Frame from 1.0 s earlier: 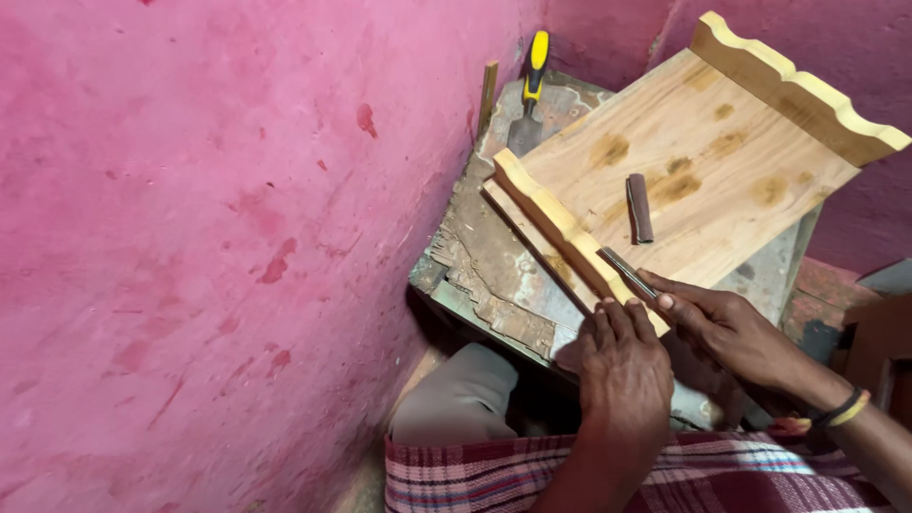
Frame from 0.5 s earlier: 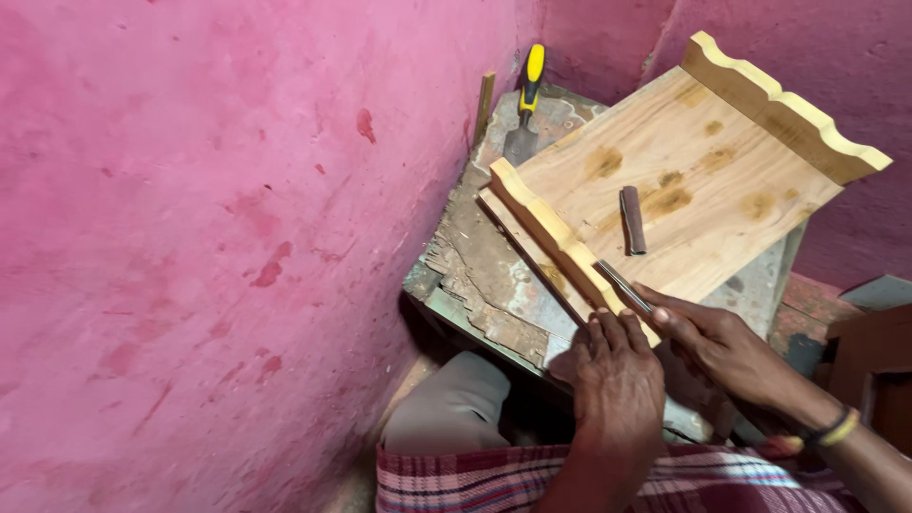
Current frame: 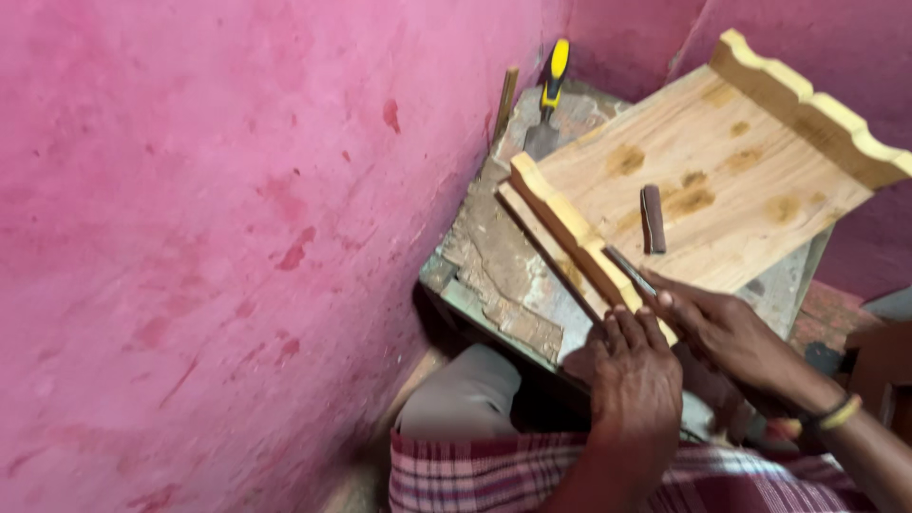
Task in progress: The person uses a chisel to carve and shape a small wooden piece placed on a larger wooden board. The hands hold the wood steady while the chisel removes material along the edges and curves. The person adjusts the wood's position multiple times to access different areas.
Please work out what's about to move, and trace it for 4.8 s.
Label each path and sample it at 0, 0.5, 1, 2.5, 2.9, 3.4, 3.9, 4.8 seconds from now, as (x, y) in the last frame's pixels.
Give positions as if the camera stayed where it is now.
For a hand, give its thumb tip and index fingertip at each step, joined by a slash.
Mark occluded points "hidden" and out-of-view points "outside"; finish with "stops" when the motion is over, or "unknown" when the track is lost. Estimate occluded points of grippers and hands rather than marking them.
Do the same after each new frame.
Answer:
flat metal file: (631, 272) (630, 275) (630, 263) (662, 302) (661, 301) (658, 294) (653, 293) (632, 267)
left hand: (657, 363)/(635, 309) (659, 374)/(639, 311) (657, 384)/(635, 314) (669, 371)/(609, 303) (674, 376)/(611, 306) (672, 374)/(614, 305) (667, 377)/(614, 306) (641, 383)/(617, 306)
right hand: (661, 305)/(649, 287) (671, 304)/(655, 280) (659, 292)/(643, 268) (693, 342)/(688, 315) (687, 339)/(687, 313) (685, 333)/(682, 300) (682, 334)/(680, 303) (658, 296)/(657, 277)

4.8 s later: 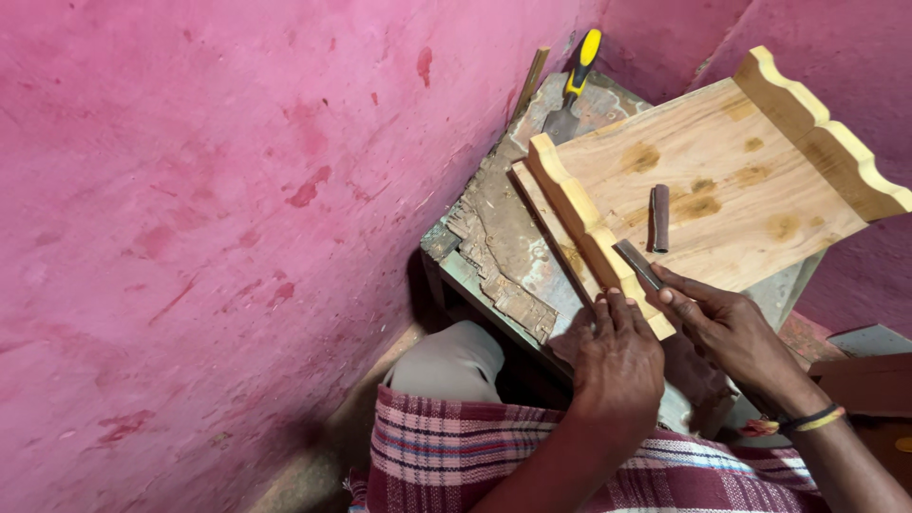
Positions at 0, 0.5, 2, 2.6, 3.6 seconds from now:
flat metal file: (641, 268) (638, 272) (709, 285) (695, 322) (689, 322)
right hand: (665, 298)/(664, 281) (662, 298)/(657, 279) (744, 309)/(737, 331) (739, 352)/(717, 331) (734, 360)/(721, 337)

